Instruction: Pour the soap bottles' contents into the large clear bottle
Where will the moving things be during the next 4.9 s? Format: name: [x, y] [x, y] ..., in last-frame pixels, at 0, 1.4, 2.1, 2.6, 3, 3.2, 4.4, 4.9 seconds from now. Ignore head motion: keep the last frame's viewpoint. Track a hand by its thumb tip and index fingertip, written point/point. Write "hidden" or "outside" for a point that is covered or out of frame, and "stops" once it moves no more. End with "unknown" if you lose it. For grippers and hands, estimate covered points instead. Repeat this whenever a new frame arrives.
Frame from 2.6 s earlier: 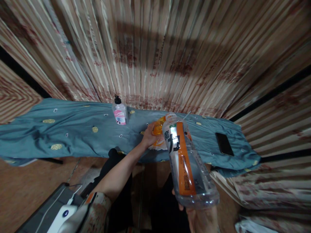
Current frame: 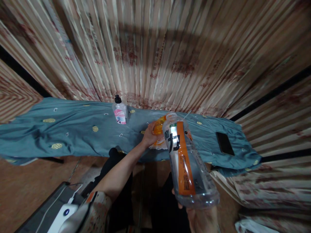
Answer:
right hand: [196, 188]/[191, 178] [194, 195]/[192, 184] [196, 196]/[195, 179] [195, 195]/[195, 179] [195, 198]/[194, 181] [197, 197]/[195, 180] [195, 195]/[196, 177] [196, 196]/[195, 176]

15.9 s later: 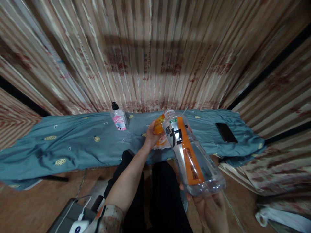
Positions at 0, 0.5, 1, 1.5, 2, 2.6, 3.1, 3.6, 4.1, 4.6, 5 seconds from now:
right hand: [199, 183]/[202, 173] [201, 181]/[200, 173] [201, 182]/[201, 173] [201, 182]/[199, 174] [201, 183]/[200, 174] [201, 181]/[200, 174] [201, 182]/[200, 172] [201, 182]/[199, 175] [200, 184]/[199, 175] [202, 183]/[200, 175] [201, 182]/[199, 180]

